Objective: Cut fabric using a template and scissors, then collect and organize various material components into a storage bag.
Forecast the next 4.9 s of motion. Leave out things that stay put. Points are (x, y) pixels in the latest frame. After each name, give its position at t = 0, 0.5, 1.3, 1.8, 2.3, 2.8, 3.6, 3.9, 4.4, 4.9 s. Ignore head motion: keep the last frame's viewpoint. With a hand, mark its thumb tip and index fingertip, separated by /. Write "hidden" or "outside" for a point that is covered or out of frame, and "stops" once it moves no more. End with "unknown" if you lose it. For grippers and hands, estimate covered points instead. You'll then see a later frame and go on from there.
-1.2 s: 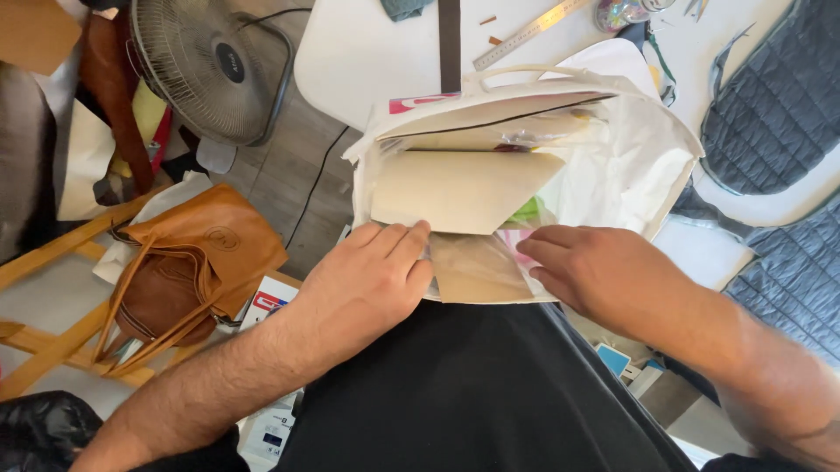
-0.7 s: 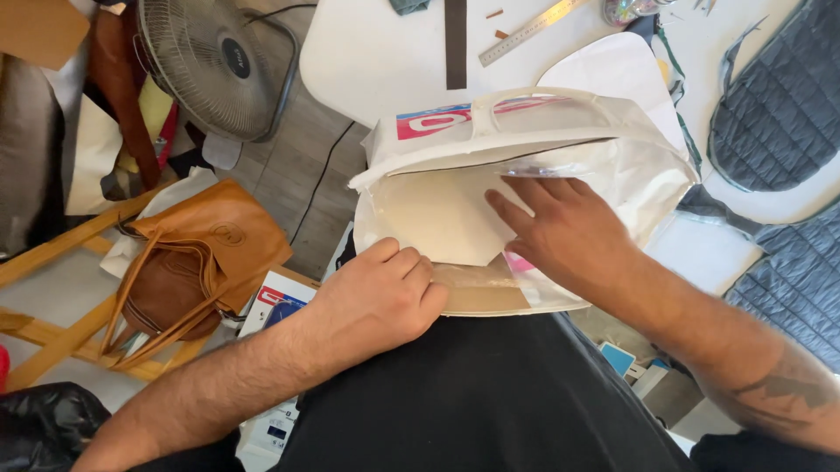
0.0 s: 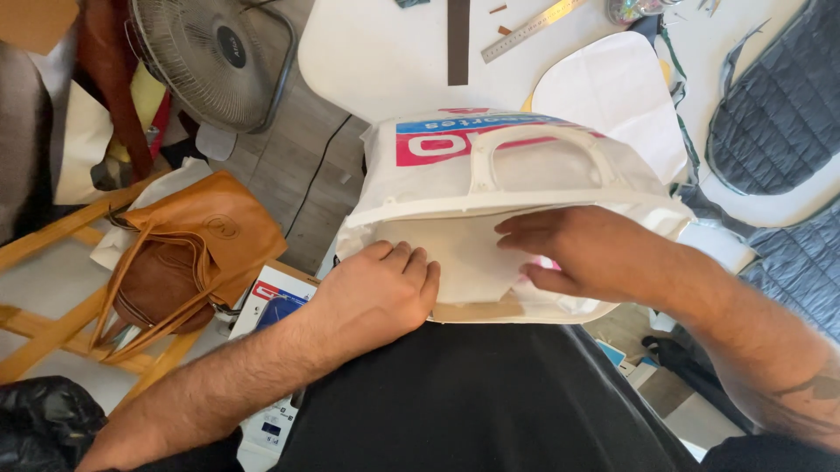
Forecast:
white plastic shopping bag with pink logo: (505, 210) (510, 205) (507, 201) (506, 172) (522, 143) (504, 143) (494, 160) (488, 164) (485, 174) (503, 152)
cream curved cardboard template: hidden hidden hidden (550, 138) (678, 75) (683, 68) (679, 139) (663, 152) (658, 187) (617, 284)
left hand: (422, 283)/(429, 270) (423, 281)/(423, 271) (420, 266)/(423, 263) (412, 240)/(421, 243) (413, 203)/(426, 206) (416, 201)/(424, 199) (422, 216)/(409, 218) (419, 217)/(409, 220) (419, 232)/(410, 231) (422, 230)/(434, 214)
right hand: (524, 271)/(508, 248) (498, 215)/(496, 192) (493, 201)/(472, 196) (649, 160)/(647, 129) outside (814, 130)/outside (767, 191)/(832, 183) (759, 205)/(799, 192) (741, 238)/(784, 230) (810, 338)/(817, 314)

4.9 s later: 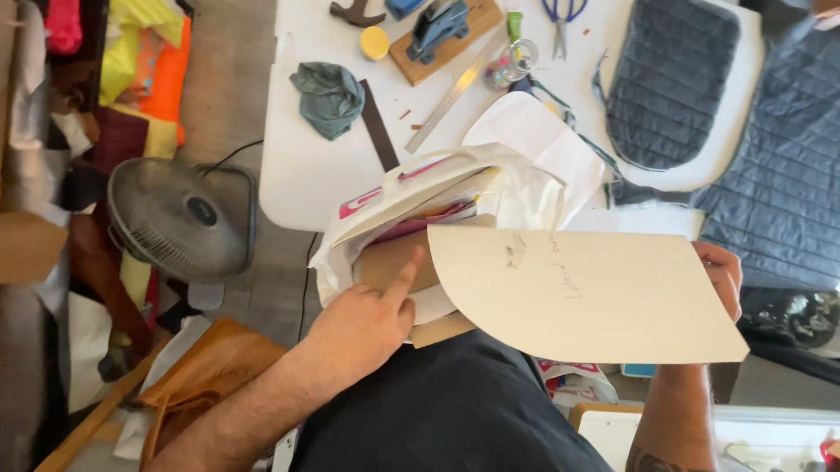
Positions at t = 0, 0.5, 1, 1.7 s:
white plastic shopping bag with pink logo: (440, 233) (448, 268) (449, 275) (385, 229)
cream curved cardboard template: (584, 295) (779, 297) (705, 189) (662, 176)
left hand: (400, 317)/(406, 300) (395, 350)/(407, 329) (391, 382)/(427, 328) (369, 331)/(387, 283)
right hand: (742, 284)/(740, 262) (772, 294)/(813, 294) (735, 272)/(729, 307) (743, 207)/(739, 213)

